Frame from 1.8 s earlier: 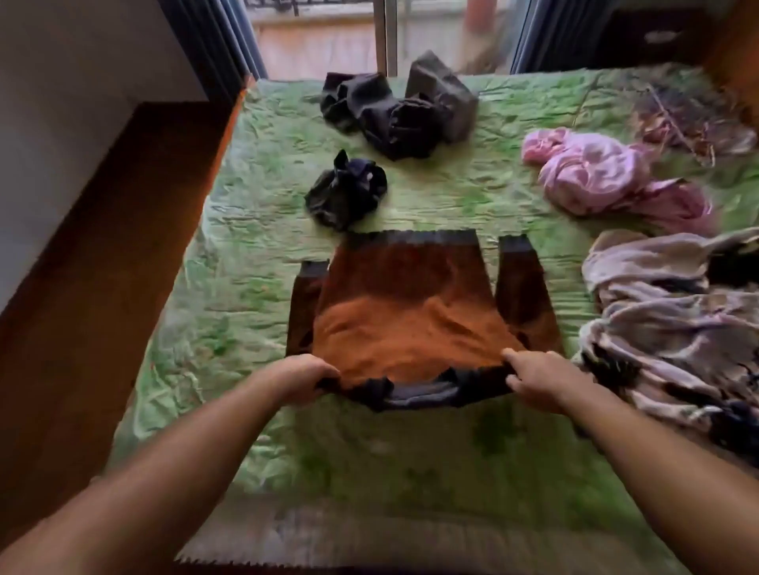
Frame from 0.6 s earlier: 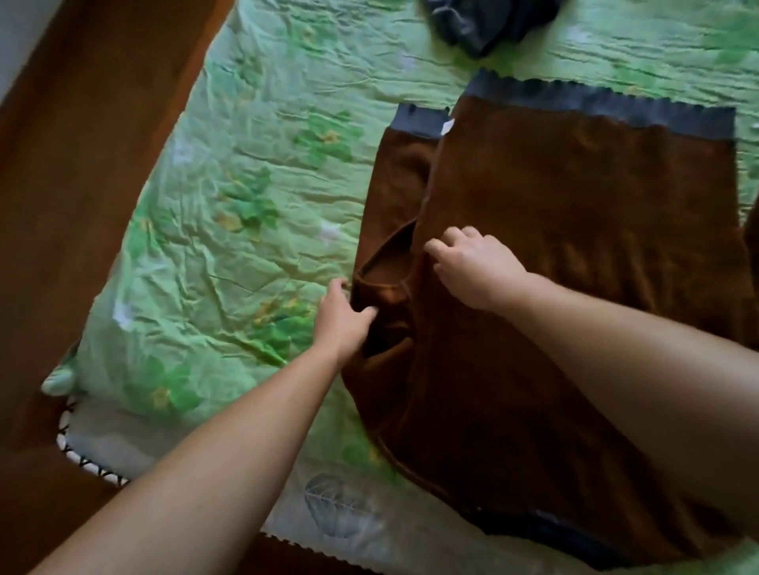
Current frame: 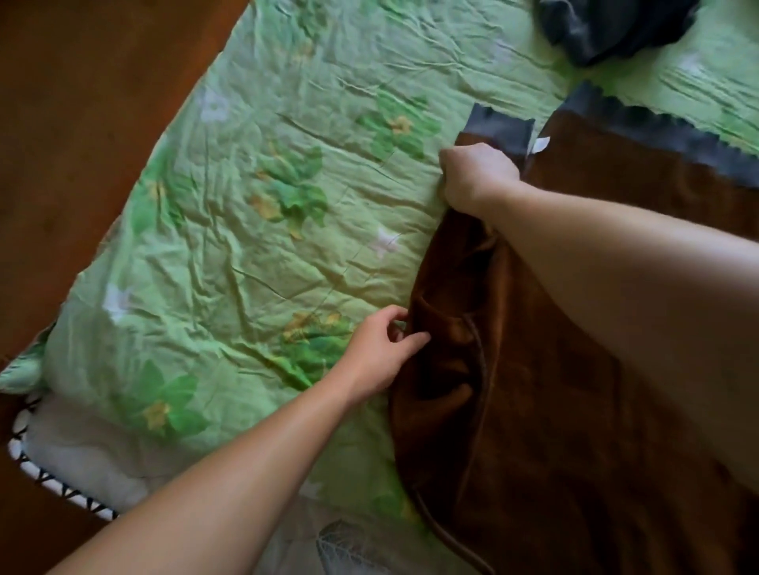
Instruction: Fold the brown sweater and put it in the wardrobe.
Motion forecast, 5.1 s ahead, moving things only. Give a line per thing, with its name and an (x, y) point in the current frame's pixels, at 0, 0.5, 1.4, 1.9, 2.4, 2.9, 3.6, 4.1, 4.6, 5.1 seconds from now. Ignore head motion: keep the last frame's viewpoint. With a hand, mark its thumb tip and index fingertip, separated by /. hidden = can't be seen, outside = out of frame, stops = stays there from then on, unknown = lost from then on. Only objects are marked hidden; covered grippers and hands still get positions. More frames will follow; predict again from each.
brown sweater with gray trim: (581, 356) outside (683, 369) (706, 385) (706, 388) (741, 393) (626, 328) (611, 346) (621, 380) (648, 398)
left hand: (427, 334)/(419, 320) (614, 365)/(607, 313) (504, 278)/(499, 234) outside outside outside (704, 354)/(696, 316) (554, 256)/(555, 218) (560, 323)/(562, 271) (717, 540)/(710, 485)
right hand: (460, 181)/(449, 171) (720, 135)/(715, 63) (656, 232)/(677, 193) outside outside outside (719, 234)/(695, 218) (757, 326)/outside outside (758, 401)/outside

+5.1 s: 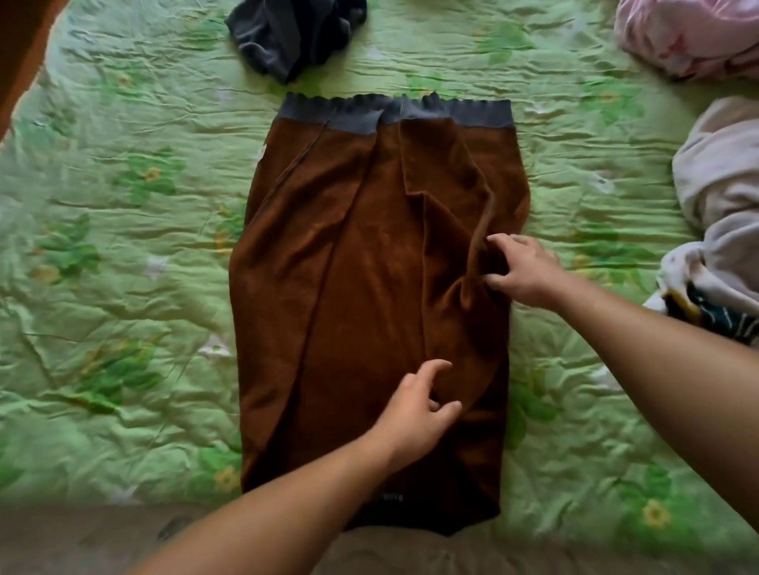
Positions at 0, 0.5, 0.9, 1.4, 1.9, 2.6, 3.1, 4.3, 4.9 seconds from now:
brown sweater with gray trim: (377, 308) (388, 302) (394, 298) (391, 298) (382, 212) (390, 211) (392, 277) (412, 256) (406, 252)
left hand: (459, 400)/(452, 358) (477, 412)/(477, 391) (318, 439)/(356, 403) (242, 455)/(279, 422) (227, 257)/(245, 224) (270, 317)/(302, 272) (290, 288)/(277, 249) (320, 185)/(307, 154) (310, 252)/(298, 217)
right hand: (481, 278)/(488, 241) (548, 299)/(559, 302) (521, 433)/(473, 396) (502, 449)/(494, 432) (509, 230)/(499, 210) (461, 293)/(455, 284) (451, 289)/(471, 277) (488, 198)/(511, 171) (444, 286)/(452, 253)

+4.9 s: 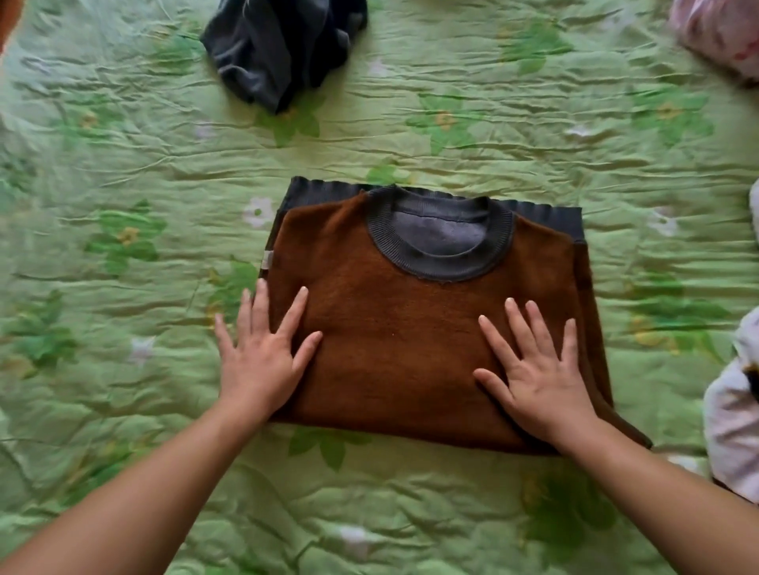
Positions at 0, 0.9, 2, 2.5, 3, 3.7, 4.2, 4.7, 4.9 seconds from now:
brown sweater with gray trim: (429, 320) (408, 343) (517, 327) (420, 317) (412, 314) (415, 313) (461, 340) hidden hidden
left hand: (317, 331)/(302, 287) (280, 374)/(271, 355) (479, 422)/(431, 389) (298, 266)/(258, 221) (365, 335)/(340, 285) (329, 318)/(274, 280) (331, 323)/(327, 254) unknown
right hand: (478, 367)/(485, 318) (313, 237)/(295, 237) (536, 275)/(561, 274) (479, 359)/(478, 374) (413, 306)/(423, 253) (490, 271)/(520, 271) (589, 278)/(653, 197) unknown

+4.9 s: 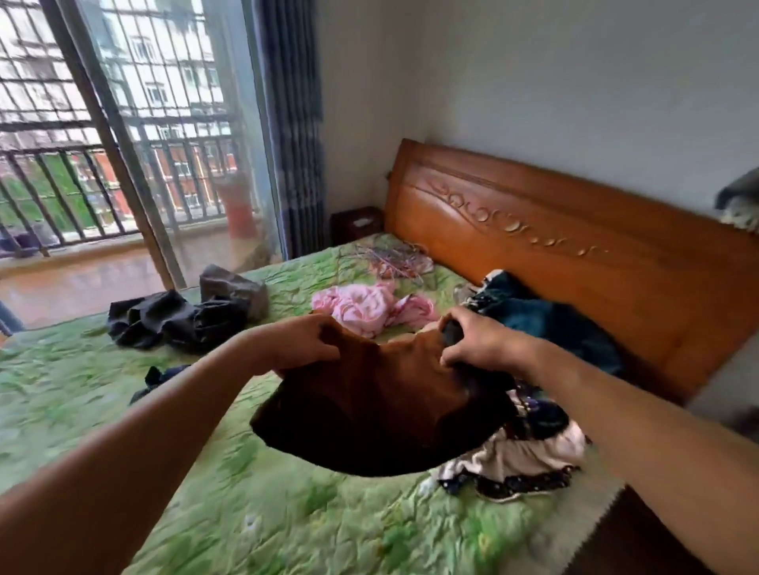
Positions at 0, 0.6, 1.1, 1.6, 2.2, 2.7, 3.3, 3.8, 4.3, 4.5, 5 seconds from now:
brown sweater with gray trim: (382, 401) outside outside outside hidden hidden hidden hidden hidden hidden hidden
left hand: (343, 358)/(346, 338) (752, 319)/(757, 309) outside outside unknown
right hand: (439, 363)/(438, 333) outside outside unknown

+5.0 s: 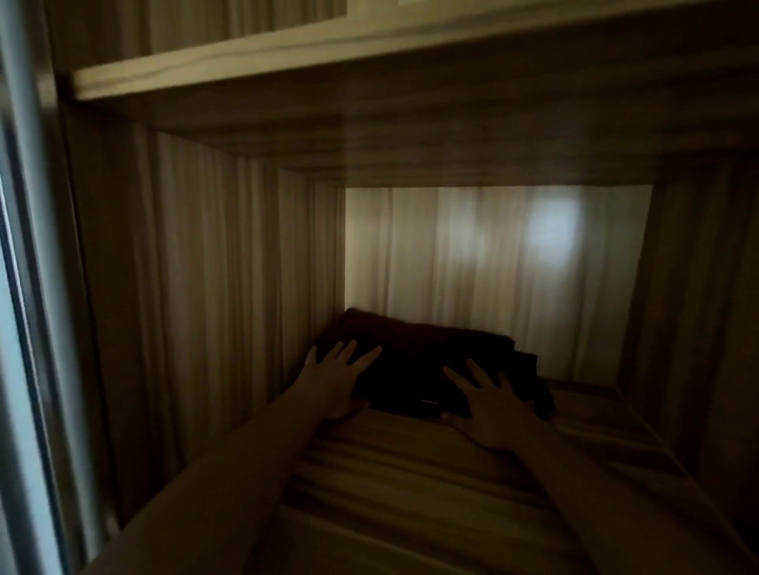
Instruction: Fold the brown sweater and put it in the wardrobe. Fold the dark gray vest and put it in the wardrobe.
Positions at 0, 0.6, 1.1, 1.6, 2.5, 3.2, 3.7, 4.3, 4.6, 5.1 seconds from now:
brown sweater with gray trim: (421, 365) (365, 394) stops
left hand: (370, 405)/(377, 344) (393, 410)/(390, 377) outside unknown
right hand: (433, 408)/(444, 360) (482, 470)/(511, 449) unknown

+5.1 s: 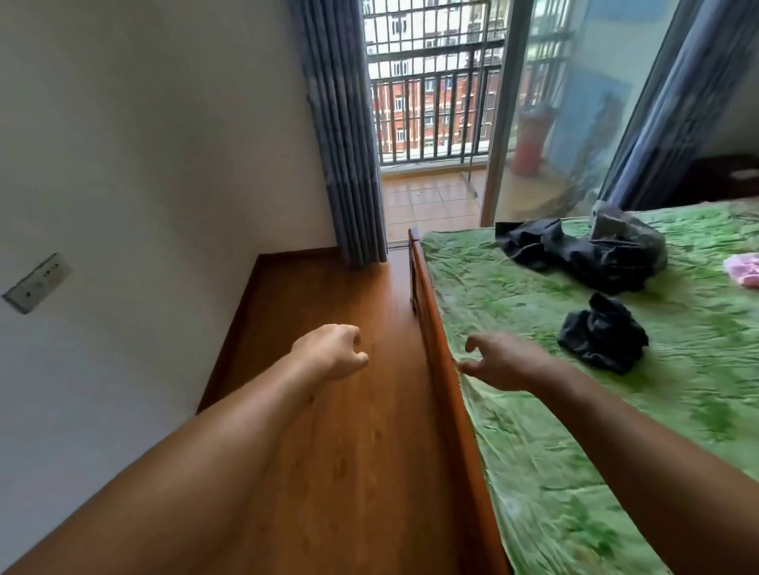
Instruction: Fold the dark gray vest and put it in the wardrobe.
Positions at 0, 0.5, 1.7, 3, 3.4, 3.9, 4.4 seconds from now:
dark gray vest: (604, 334) (604, 334) (604, 320) (676, 238) (708, 174) (680, 155) (703, 149)
left hand: (369, 353)/(361, 343) (495, 285)/(497, 278) (572, 288)/(591, 283) (683, 163)/(696, 167) outside outside outside
right hand: (456, 362)/(469, 351) (559, 317)/(579, 318) (599, 325)/(606, 330) (732, 205)/(733, 212) outside (713, 91)/outside outside

